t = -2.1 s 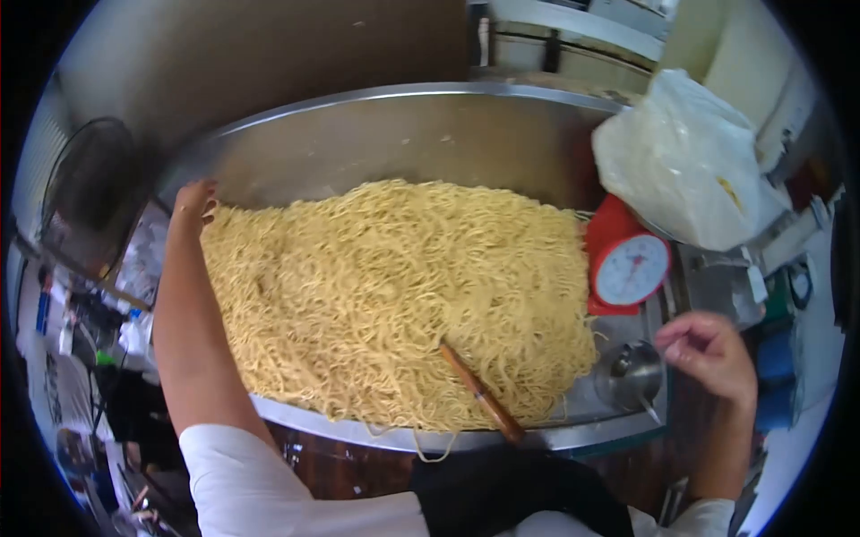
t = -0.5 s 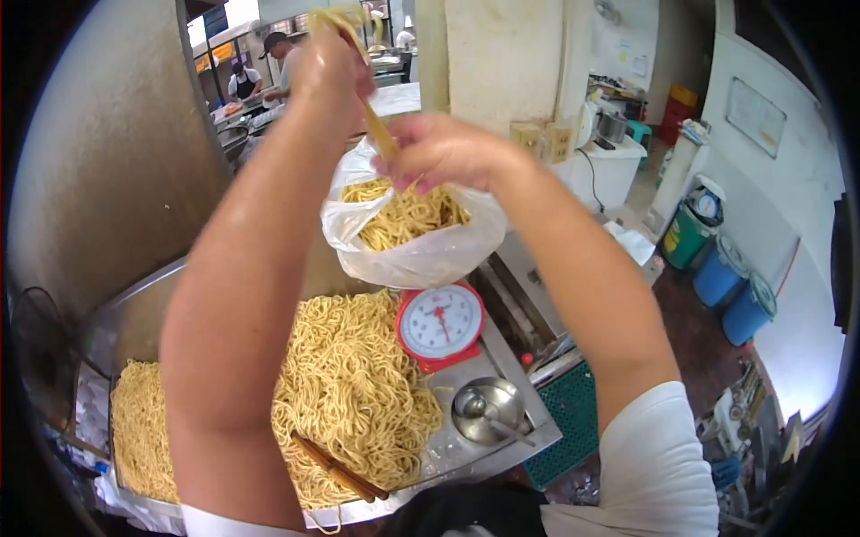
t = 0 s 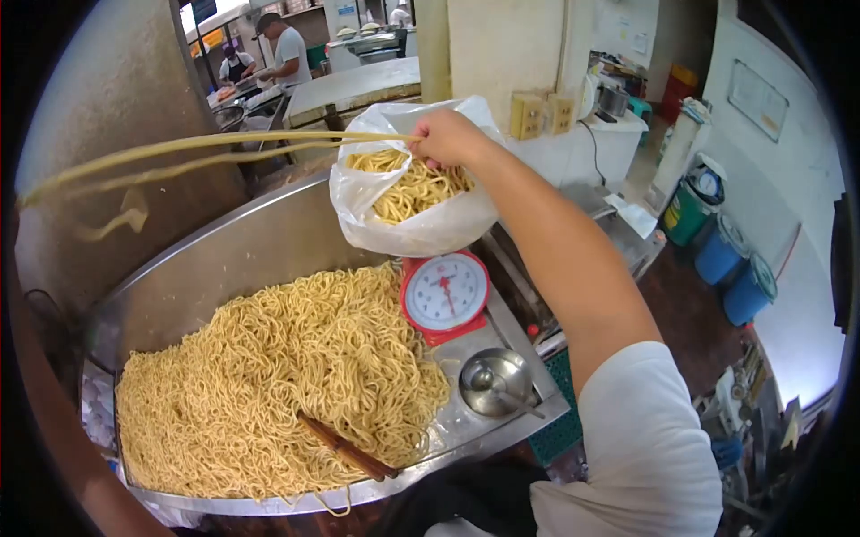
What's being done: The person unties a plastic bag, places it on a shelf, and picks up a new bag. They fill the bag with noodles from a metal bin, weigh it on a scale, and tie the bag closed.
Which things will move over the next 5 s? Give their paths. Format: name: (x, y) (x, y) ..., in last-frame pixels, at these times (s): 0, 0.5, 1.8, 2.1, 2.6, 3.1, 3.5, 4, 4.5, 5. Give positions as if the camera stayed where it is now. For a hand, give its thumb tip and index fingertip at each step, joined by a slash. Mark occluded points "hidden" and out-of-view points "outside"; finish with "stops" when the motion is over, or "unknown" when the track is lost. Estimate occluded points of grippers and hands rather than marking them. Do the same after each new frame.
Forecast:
white plastic bag of noodles: (414, 188) (414, 188) (416, 184) (423, 181) (438, 179) (434, 180) (441, 187) (427, 191) (418, 173) (294, 306)
handful of yellow noodle strands: (148, 158) (86, 304) (193, 235) (89, 263) (72, 335) hidden hidden hidden hidden hidden
right hand: (410, 146)/(417, 150) (339, 158)/(339, 142) (355, 139)/(383, 178) (440, 102)/(448, 132) (452, 159)/(458, 155) (494, 109)/(520, 76) (482, 103)/(488, 109) (420, 112)/(422, 144) (435, 9)/(438, 38) (92, 62)/(100, 115)

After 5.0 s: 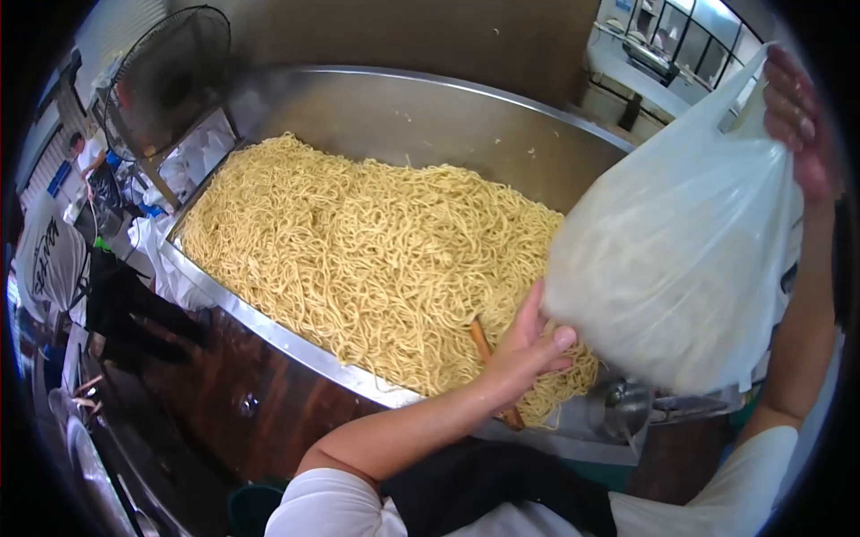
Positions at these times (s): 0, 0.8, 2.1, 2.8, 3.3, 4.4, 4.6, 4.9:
white plastic bag of noodles: (672, 262) (380, 312) (378, 342) (387, 341) (380, 346) (385, 347) stops
left hand: (564, 330)/(546, 296) (399, 307)/(396, 284) (350, 362)/(356, 342) (408, 315)/(378, 273) (428, 331)/(431, 304) (364, 356)/(369, 340) (338, 374)/(341, 361) (366, 356)/(373, 346)

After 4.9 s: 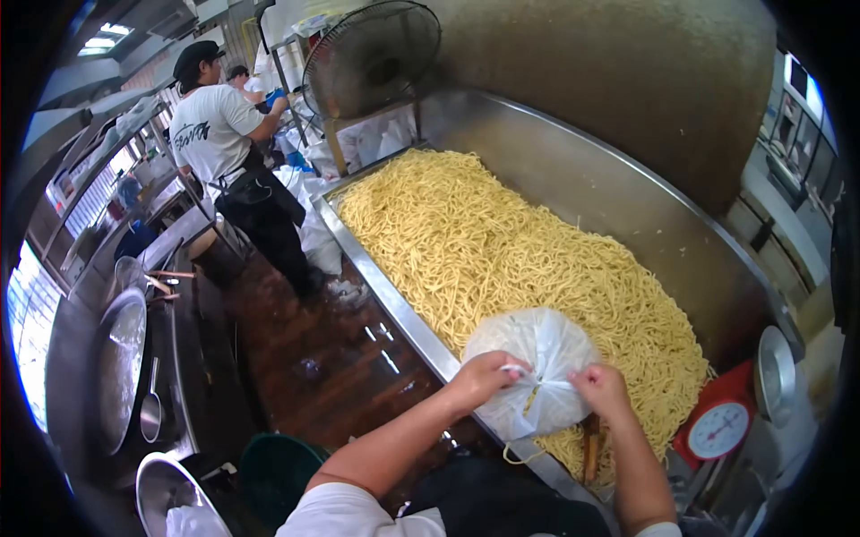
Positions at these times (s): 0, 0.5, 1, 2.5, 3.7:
left hand: (517, 371)/(523, 366) (550, 372)/(563, 340) (533, 378)/(541, 364) (537, 384)/(541, 374) (457, 381)/(499, 395)
right hand: (576, 371)/(584, 378) (558, 375)/(557, 364) (557, 368)/(555, 373) (549, 369)/(541, 363) (506, 388)/(525, 398)

